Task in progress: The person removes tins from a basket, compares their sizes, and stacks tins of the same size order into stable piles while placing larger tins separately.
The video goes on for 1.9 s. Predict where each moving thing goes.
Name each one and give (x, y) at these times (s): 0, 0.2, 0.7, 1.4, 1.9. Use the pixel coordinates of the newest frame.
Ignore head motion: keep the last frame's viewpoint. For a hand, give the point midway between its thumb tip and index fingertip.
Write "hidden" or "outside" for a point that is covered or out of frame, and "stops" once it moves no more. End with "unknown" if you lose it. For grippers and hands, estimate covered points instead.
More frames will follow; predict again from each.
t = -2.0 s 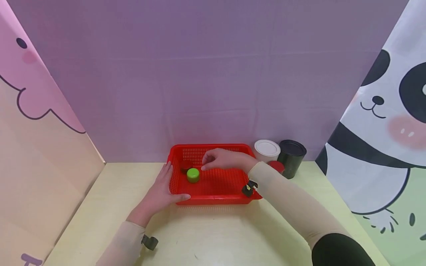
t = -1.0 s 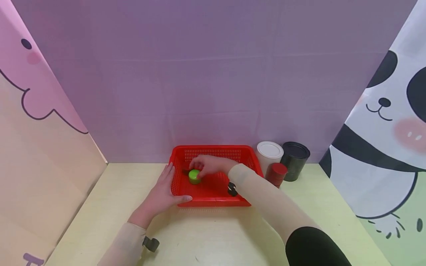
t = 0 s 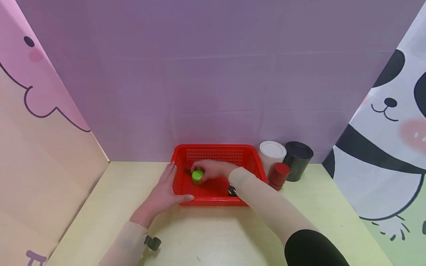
small green tin: (198, 177) (199, 177) (200, 177) (203, 165) (207, 160)
right hand: (204, 177) (206, 178) (207, 177) (212, 166) (212, 158)

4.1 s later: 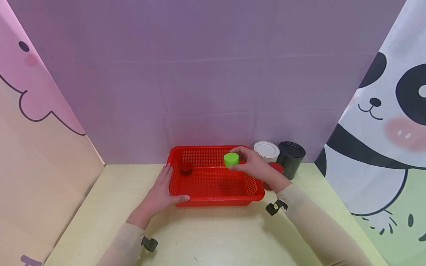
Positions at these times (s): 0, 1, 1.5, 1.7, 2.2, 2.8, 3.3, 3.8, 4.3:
small green tin: (232, 160) (253, 159) (264, 159) (268, 160) (275, 162) stops
right hand: (237, 160) (259, 158) (270, 158) (273, 159) (279, 160) (282, 161) stops

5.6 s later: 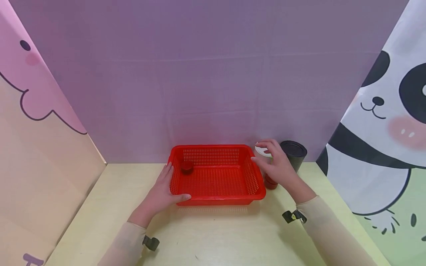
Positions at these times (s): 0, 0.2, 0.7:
right hand: (260, 152) (250, 153) (225, 152)

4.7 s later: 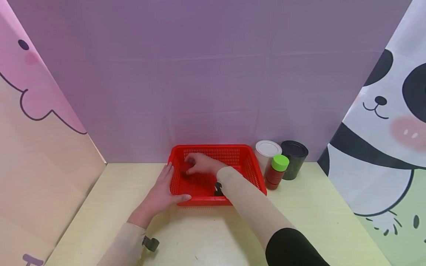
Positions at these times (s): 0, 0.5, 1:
small red tin: (186, 168) (188, 160) (194, 149)
right hand: (194, 167) (195, 160) (201, 151)

